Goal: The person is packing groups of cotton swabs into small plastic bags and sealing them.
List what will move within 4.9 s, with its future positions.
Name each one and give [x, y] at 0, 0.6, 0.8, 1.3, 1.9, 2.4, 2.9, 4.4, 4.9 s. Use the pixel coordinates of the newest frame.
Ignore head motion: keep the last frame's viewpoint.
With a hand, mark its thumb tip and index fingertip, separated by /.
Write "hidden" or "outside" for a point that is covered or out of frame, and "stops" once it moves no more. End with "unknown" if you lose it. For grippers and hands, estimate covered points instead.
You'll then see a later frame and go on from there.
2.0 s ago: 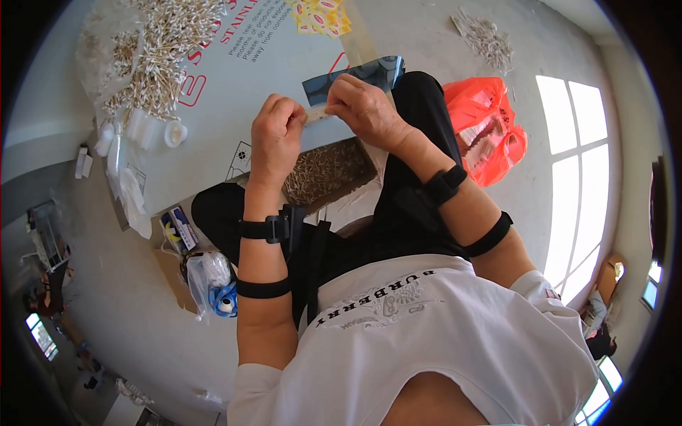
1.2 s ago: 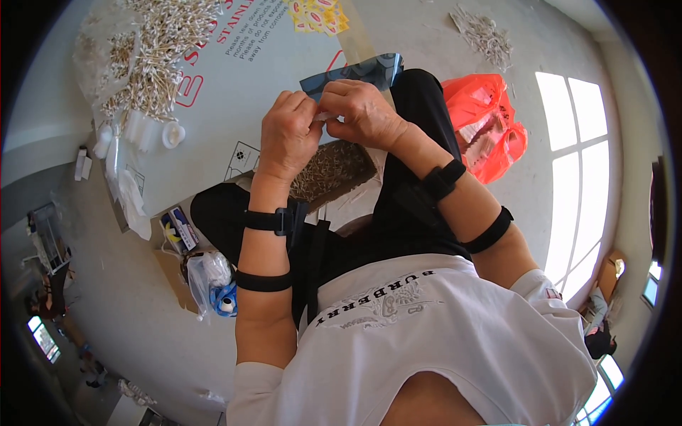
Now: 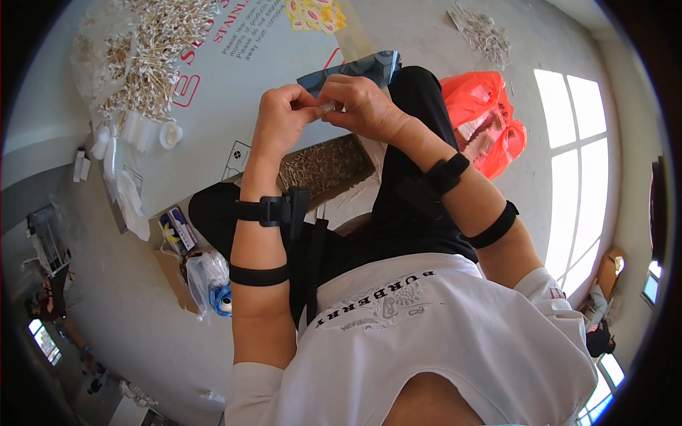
small clear bag of cotton swabs with yellow label: [324, 108] [314, 108] [316, 109] [317, 109] [314, 112] [312, 108] [332, 107] [322, 103] [301, 127]
left hand: [326, 108]/[312, 107] [319, 118]/[308, 104] [317, 119]/[308, 106] [311, 118]/[311, 105] [305, 119]/[305, 111] [309, 113]/[304, 109] [334, 107]/[324, 109] [320, 115]/[311, 112] [300, 137]/[286, 130]
right hand: [327, 113]/[326, 103] [331, 112]/[327, 100] [330, 113]/[326, 103] [327, 113]/[321, 100] [324, 119]/[322, 110] [323, 111]/[319, 103] [336, 108]/[332, 104] [343, 83]/[346, 92] [317, 122]/[310, 99]

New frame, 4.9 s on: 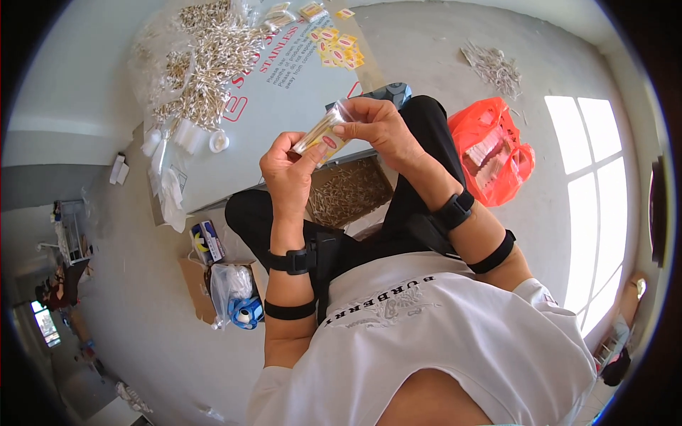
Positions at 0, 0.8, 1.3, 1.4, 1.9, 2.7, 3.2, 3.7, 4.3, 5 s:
small clear bag of cotton swabs with yellow label: [324, 135] [333, 135] [330, 152] [331, 152] [330, 143] [334, 151] [334, 156] [337, 152] [333, 163] [336, 156]
left hand: [323, 142]/[313, 138] [350, 149]/[309, 116] [354, 139]/[331, 120] [356, 142]/[333, 121] [356, 147]/[326, 123] [352, 158]/[324, 141] [355, 159]/[330, 144] [351, 163]/[328, 143] [364, 172]/[341, 140] [348, 165]/[331, 142]
right hand: [335, 130]/[331, 116] [348, 118]/[324, 118] [343, 139]/[316, 136] [341, 139]/[314, 136] [341, 139]/[316, 131] [337, 167]/[327, 142] [336, 168]/[328, 143] [338, 167]/[329, 141] [336, 171]/[324, 147] [342, 170]/[331, 146]

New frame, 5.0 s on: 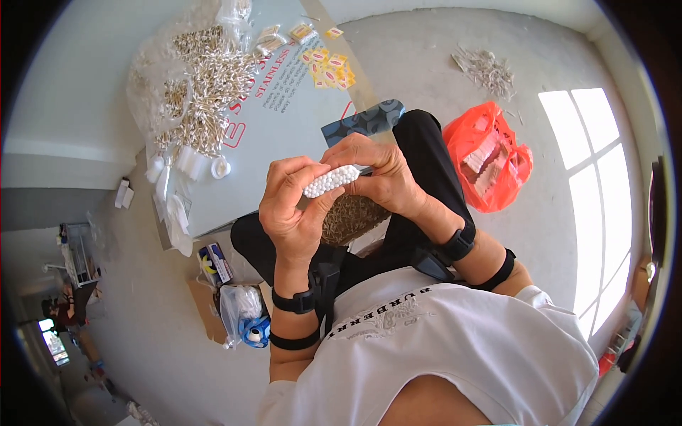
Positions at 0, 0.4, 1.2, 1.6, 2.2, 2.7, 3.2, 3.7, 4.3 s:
small clear bag of cotton swabs with yellow label: [331, 180] [326, 170] [326, 173] [326, 177] [326, 174] [327, 177] [319, 167] [321, 153] [325, 176]
left hand: [344, 188]/[325, 167] [331, 179]/[317, 160] [329, 180]/[313, 165] [329, 182]/[313, 167] [328, 179]/[316, 166] [332, 180]/[321, 165] [322, 174]/[310, 157] [302, 167]/[294, 156] [340, 186]/[322, 164]
right hand: [339, 192]/[327, 170] [342, 183]/[334, 159] [339, 183]/[333, 162] [336, 190]/[332, 167] [338, 183]/[334, 164] [339, 183]/[335, 166] [338, 186]/[331, 161] [340, 165]/[335, 146] [344, 182]/[334, 161]

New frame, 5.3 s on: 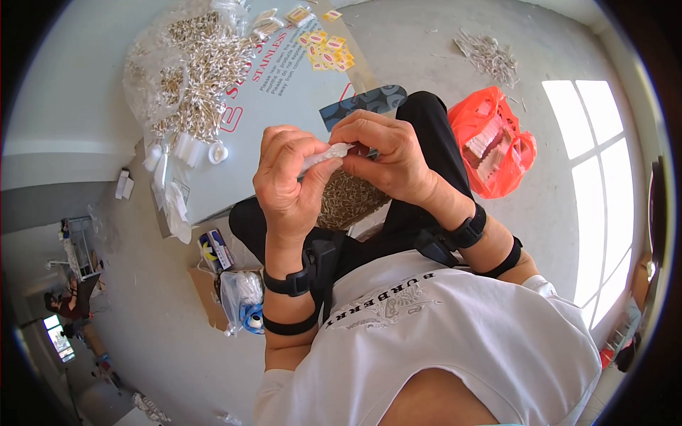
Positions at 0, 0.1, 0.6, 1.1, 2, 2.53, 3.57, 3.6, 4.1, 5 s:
small clear bag of cotton swabs with yellow label: [325, 155] [324, 155] [325, 157] [329, 140] [327, 124] [314, 113] [287, 60] [288, 60] [274, 57] [280, 39]
left hand: [343, 161]/[324, 146] [340, 161]/[323, 143] [329, 163]/[315, 148] [334, 137]/[332, 131] [314, 119]/[311, 116] [338, 134]/[313, 102] [278, 61]/[251, 43] [276, 63]/[254, 44] [286, 66]/[268, 46] [290, 56]/[272, 36]
right hand: [340, 161]/[337, 143] [343, 160]/[339, 141] [339, 164]/[333, 140] [339, 142]/[337, 134] [335, 108]/[334, 105] [360, 100]/[357, 99] [364, 92]/[361, 91] [365, 92]/[361, 92] [371, 90]/[367, 88] [397, 81]/[392, 79]

